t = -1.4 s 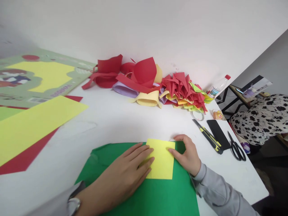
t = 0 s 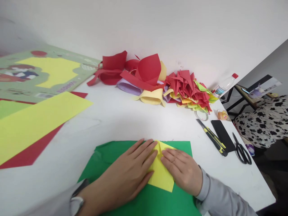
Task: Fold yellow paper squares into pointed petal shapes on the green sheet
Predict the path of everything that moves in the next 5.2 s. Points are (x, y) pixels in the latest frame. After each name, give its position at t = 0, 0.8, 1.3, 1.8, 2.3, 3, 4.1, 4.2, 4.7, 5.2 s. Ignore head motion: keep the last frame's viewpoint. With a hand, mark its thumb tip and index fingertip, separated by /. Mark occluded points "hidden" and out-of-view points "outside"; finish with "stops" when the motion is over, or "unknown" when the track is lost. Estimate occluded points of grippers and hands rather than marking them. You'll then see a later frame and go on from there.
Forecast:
left hand: (155, 169)/(159, 154) (153, 167)/(160, 149) (157, 169)/(160, 153) (155, 168)/(160, 151) (156, 168)/(161, 152) (156, 167)/(159, 151) (154, 175)/(167, 170) (153, 175)/(168, 170) (152, 179)/(168, 172) (158, 180)/(169, 169)
right hand: (170, 166)/(161, 159) (170, 171)/(161, 164) (171, 170)/(160, 164) (170, 170)/(160, 164) (171, 171)/(161, 164) (171, 170)/(162, 163) (171, 172)/(165, 167) (170, 173)/(165, 167) (172, 172)/(165, 168) (159, 171)/(156, 147)

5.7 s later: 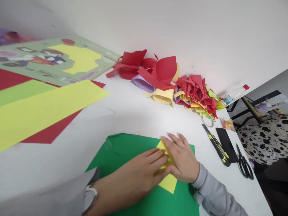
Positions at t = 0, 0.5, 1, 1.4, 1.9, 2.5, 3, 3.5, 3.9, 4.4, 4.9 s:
left hand: (160, 179)/(172, 172) (160, 180)/(172, 171) (159, 181)/(174, 173) (160, 178)/(174, 173) (161, 178)/(172, 173) (158, 178)/(171, 171) (155, 176)/(172, 172) (155, 177)/(169, 172) (158, 177)/(171, 173) (163, 162)/(171, 161) (168, 155)/(172, 144)
right hand: (165, 174)/(161, 138) (162, 177)/(161, 144) (167, 180)/(164, 146) (167, 176)/(165, 148) (172, 164)/(166, 148) (175, 166)/(168, 160) (175, 171)/(171, 161) (179, 190)/(177, 175) (189, 179)/(182, 169) (180, 172)/(176, 169) (178, 171)/(175, 160)

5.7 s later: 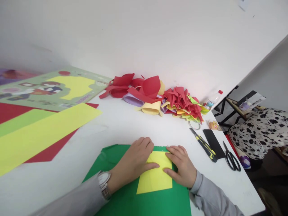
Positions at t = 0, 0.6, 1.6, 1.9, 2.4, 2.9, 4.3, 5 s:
folded yellow paper square: (156, 170) (150, 166) (160, 164) (159, 170) (161, 171) (160, 174) (167, 162) (167, 163)
left hand: (157, 164)/(151, 156) (154, 152)/(144, 152) (160, 153)/(156, 145) (164, 161)/(158, 146) (162, 160)/(161, 148) (162, 162)/(160, 149) (156, 150)/(154, 140) (155, 150)/(155, 142)
right hand: (164, 170)/(164, 155) (161, 158)/(158, 154) (168, 156)/(164, 161) (164, 163)/(161, 167) (165, 162)/(162, 167) (161, 165)/(159, 169) (170, 155)/(167, 157) (169, 156)/(166, 158)

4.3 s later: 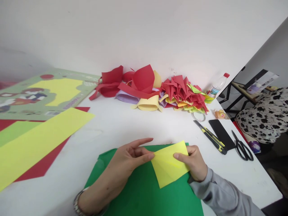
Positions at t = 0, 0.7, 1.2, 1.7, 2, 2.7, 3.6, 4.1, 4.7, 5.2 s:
folded yellow paper square: (171, 163) (171, 164) (165, 174) (162, 176) (162, 177) (159, 178) (156, 176) (160, 173) (165, 171) (165, 178)
left hand: (157, 152)/(154, 139) (155, 153)/(155, 142) (163, 161)/(162, 151) (164, 164)/(162, 154) (164, 163)/(162, 155) (164, 165)/(162, 154) (161, 162)/(159, 152) (161, 160)/(159, 150) (160, 156)/(157, 145) (155, 160)/(156, 165)
right hand: (173, 156)/(171, 156) (173, 156)/(171, 157) (168, 165)/(165, 164) (167, 167)/(170, 168) (167, 164)/(170, 167) (164, 166)/(175, 170) (171, 160)/(170, 165) (169, 158)/(173, 160) (171, 160)/(171, 155) (169, 161)/(169, 159)

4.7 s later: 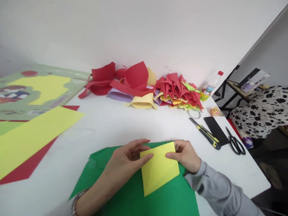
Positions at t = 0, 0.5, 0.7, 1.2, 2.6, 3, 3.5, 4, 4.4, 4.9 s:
folded yellow paper square: (159, 167) (159, 174) (158, 177) (158, 180) (153, 179) (154, 180) (157, 179) (155, 180) stops
left hand: (154, 153)/(151, 143) (149, 157)/(150, 162) (150, 156)/(153, 157) (150, 157)/(152, 165) (159, 193)/(163, 179) (160, 186)/(163, 174) (162, 188)/(165, 172) (160, 192)/(165, 174) (155, 192)/(161, 171) (155, 192)/(158, 172)
right hand: (165, 157)/(166, 152) (163, 158)/(164, 156) (164, 156)/(162, 158) (167, 157)/(161, 158) (165, 166)/(163, 165) (168, 161)/(167, 165) (171, 161)/(167, 162) (168, 160)/(168, 166) (171, 159)/(171, 166) (168, 163)/(160, 158)

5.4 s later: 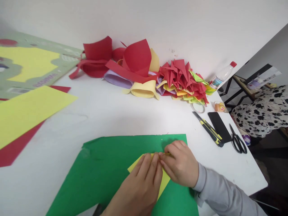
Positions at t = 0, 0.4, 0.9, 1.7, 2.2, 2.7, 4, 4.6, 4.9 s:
folded yellow paper square: (154, 173) (154, 173) (154, 173) (158, 180) (157, 183) (159, 182) (158, 181) (158, 175) (157, 175)
left hand: (156, 181)/(163, 163) (157, 177)/(154, 160) (155, 179)/(152, 160) (162, 171)/(161, 156) (161, 162)/(161, 170) (160, 160)/(155, 175) (162, 162)/(138, 166) (158, 151)/(143, 160) unknown
right hand: (161, 160)/(160, 159) (167, 157)/(166, 160) (172, 155)/(170, 159) (160, 163)/(168, 160) (160, 167)/(162, 169) (161, 162)/(162, 168) (164, 168)/(178, 162) (171, 152)/(179, 157) (170, 155)/(177, 158)

